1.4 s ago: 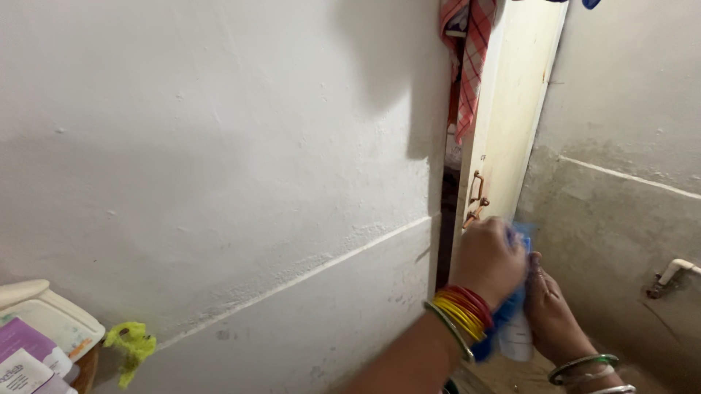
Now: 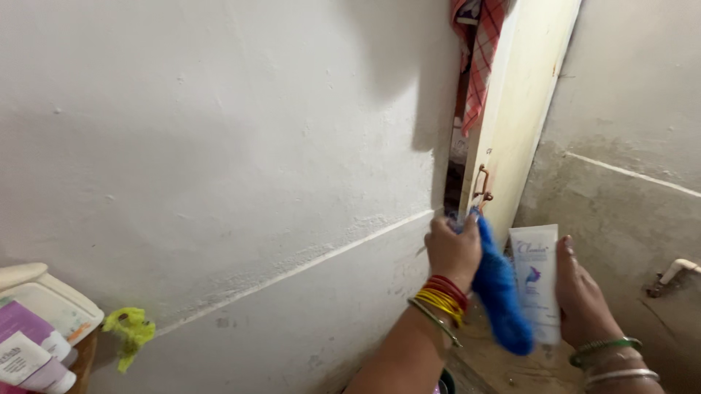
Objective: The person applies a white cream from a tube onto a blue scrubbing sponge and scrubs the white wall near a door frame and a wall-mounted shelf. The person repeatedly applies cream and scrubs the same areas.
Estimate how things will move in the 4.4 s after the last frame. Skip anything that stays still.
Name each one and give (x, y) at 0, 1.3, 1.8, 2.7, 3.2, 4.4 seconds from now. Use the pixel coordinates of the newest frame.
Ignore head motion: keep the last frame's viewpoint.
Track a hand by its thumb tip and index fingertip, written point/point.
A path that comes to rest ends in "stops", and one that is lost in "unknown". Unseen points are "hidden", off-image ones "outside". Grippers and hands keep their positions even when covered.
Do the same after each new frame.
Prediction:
white face wash tube: (538, 285) (530, 286) (542, 292) (612, 315) (648, 363) (681, 375)
blue scrubber: (499, 287) (487, 301) (542, 278) (601, 299) (561, 238) outside
left hand: (481, 216)/(460, 225) (492, 258)/(482, 251) (544, 293)/(549, 276) (604, 310)/(609, 290) (576, 246)/(565, 227) outside
right hand: (562, 241)/(526, 259) (559, 263)/(521, 265) (560, 261)/(524, 266) (630, 287)/(599, 284) (659, 321)/(594, 318) outside/(666, 323)

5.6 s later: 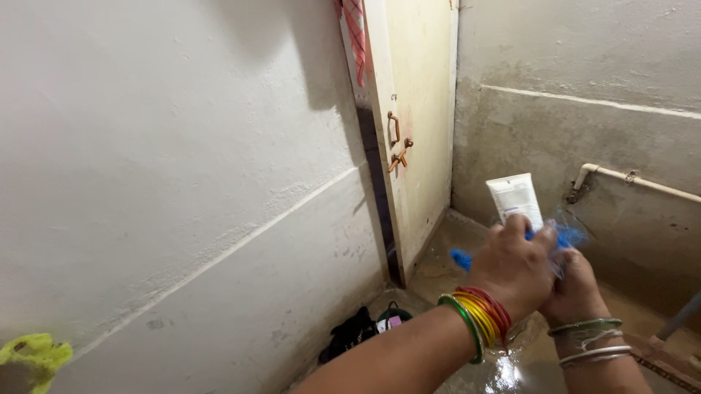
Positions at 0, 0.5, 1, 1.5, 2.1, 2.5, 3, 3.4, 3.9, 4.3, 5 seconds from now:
white face wash tube: (520, 213) (533, 233) (514, 234) (504, 218) (496, 237) (502, 242) (493, 229) (501, 231) (495, 246) (488, 244) (455, 225)
blue scrubber: (548, 241) (524, 203) (505, 212) (519, 247) (469, 261) (470, 256) (458, 236) (475, 199) (482, 212) (411, 243) (390, 235)
left hand: (545, 243)/(533, 219) (536, 217)/(532, 202) (516, 226)/(513, 211) (521, 242)/(508, 228) (479, 204)/(475, 212) (477, 201)/(471, 210) (456, 180)/(425, 185) (495, 196)/(479, 196) (482, 202)/(463, 198) (437, 197)/(431, 191) (419, 203)/(404, 195)
right hand: (550, 229)/(520, 226) (563, 224)/(537, 231) (546, 228)/(515, 235) (531, 225)/(509, 223) (521, 233)/(507, 228) (521, 234)/(505, 232) (508, 231)/(491, 225) (534, 230)/(495, 241) (510, 232)/(488, 261) (494, 234)/(484, 242) (452, 261)/(466, 231)

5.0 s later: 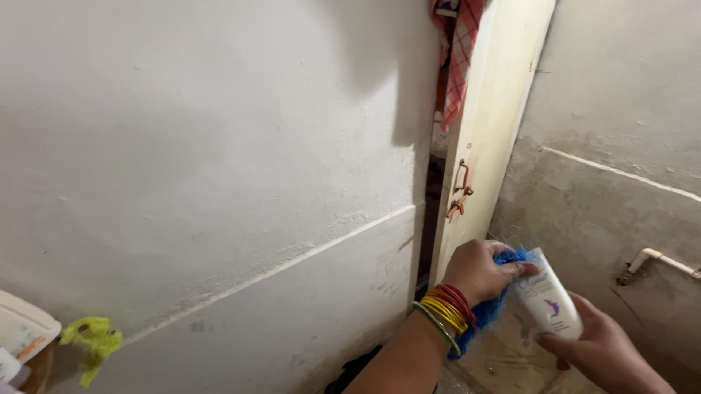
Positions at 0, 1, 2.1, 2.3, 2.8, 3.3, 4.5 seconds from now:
white face wash tube: (547, 295) (529, 287) (526, 301) (537, 296) (553, 298) (553, 307) (588, 338)
blue scrubber: (490, 295) (521, 248) (476, 247) (462, 264) (556, 285) (520, 260) (568, 275)
left hand: (536, 271)/(506, 255) (509, 256)/(497, 237) (485, 235)/(476, 234) (475, 231)/(462, 228) (553, 275)/(538, 265) (542, 270)/(528, 259) (573, 277)/(556, 267)
right hand: (542, 334)/(555, 303) (499, 309)/(511, 290) (547, 284)/(518, 294) (562, 279)/(527, 291) (570, 281)/(542, 294) (573, 292)/(546, 310) (594, 302)/(575, 298)

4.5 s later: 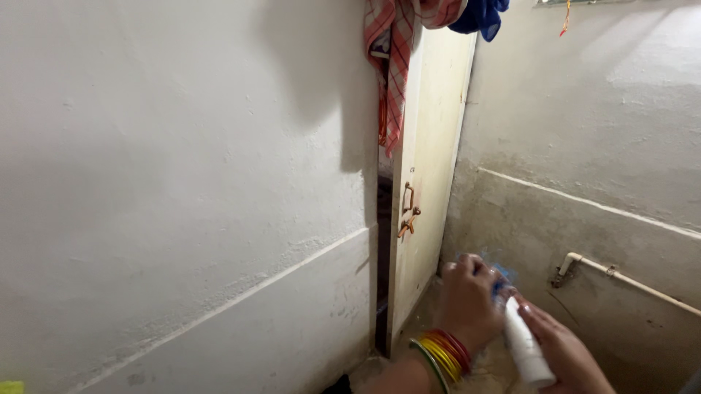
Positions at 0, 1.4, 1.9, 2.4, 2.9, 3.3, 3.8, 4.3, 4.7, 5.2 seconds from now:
white face wash tube: (524, 339) (553, 315) (550, 332) (541, 306) (521, 362) (520, 313) (513, 303) (488, 306) (424, 295) (357, 283)
blue scrubber: (498, 282) (533, 265) (555, 303) (568, 354) (483, 295) (513, 314) (490, 286) (474, 283) (448, 290) (319, 355)
left hand: (502, 284)/(488, 276) (549, 279)/(531, 256) (546, 302)/(537, 277) (547, 338)/(546, 309) (489, 299)/(477, 289) (509, 305)/(494, 295) (503, 296)/(487, 283) (484, 290)/(464, 277) (440, 286)/(425, 272) (337, 288)/(333, 287)
right hand: (525, 305)/(510, 303) (576, 294)/(540, 290) (559, 300)/(527, 288) (550, 314)/(527, 307) (533, 328)/(501, 342) (540, 320)/(505, 305) (560, 291)/(484, 277) (511, 273)/(455, 278) (467, 259)/(420, 273) (368, 231)/(359, 243)

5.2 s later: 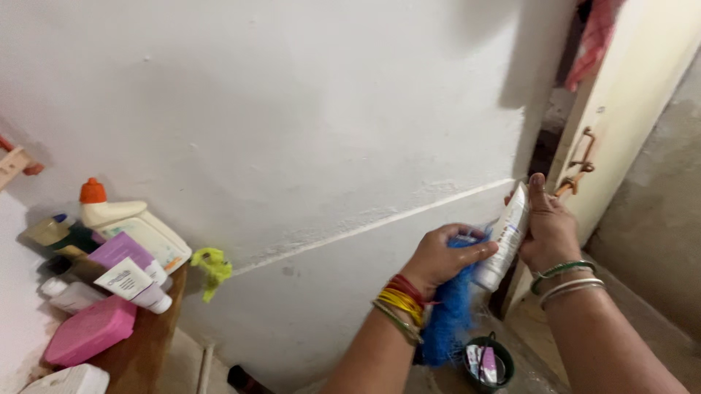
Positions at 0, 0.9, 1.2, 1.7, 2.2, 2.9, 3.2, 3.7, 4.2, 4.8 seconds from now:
white face wash tube: (503, 238) (461, 267) (470, 266) (489, 274) (471, 256) (478, 286) (425, 294) (282, 265) (143, 315) (142, 290)
blue scrubber: (451, 301) (423, 226) (424, 215) (450, 233) (517, 291) (479, 285) (340, 257) (164, 293) (75, 351) (87, 320)
left hand: (484, 238)/(474, 236) (453, 221)/(414, 221) (439, 226)/(426, 212) (467, 247)/(461, 232) (496, 286)/(494, 272) (466, 281)/(460, 264) (343, 250)/(339, 246) (185, 296)/(152, 283) (101, 357)/(72, 344) (78, 315)/(77, 315)
right hand: (532, 179)/(514, 193) (463, 232)/(434, 246) (468, 240)/(448, 224) (498, 259)/(470, 255) (497, 282)/(465, 268) (478, 268)/(457, 271) (407, 278)/(405, 261) (267, 262)/(268, 253) (137, 324)/(135, 307) (131, 276)/(134, 260)

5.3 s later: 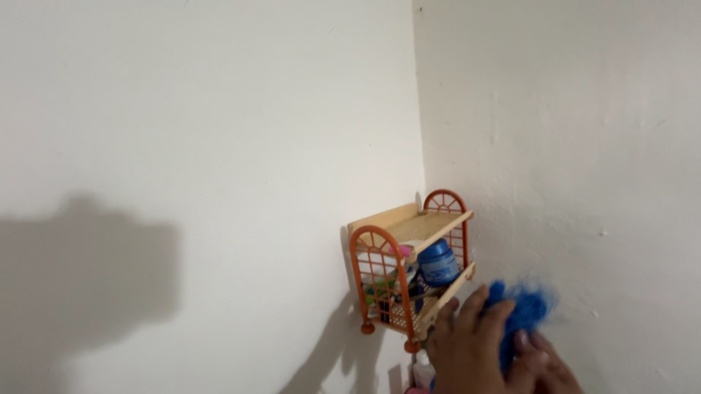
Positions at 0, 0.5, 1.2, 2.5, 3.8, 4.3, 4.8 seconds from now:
blue scrubber: (519, 315) (385, 227) (385, 282) (357, 263) (367, 271) (371, 270) (386, 306)
left hand: (531, 350)/(502, 305) (390, 233)/(378, 209) (393, 292)/(373, 262) (375, 272)/(366, 260) (377, 282)/(367, 269) (382, 281)/(370, 269) (397, 313)/(386, 293)
right hand: (523, 337)/(512, 321) (404, 278)/(398, 232) (408, 279)/(397, 234) (408, 269)/(406, 245) (410, 263)/(404, 243) stops

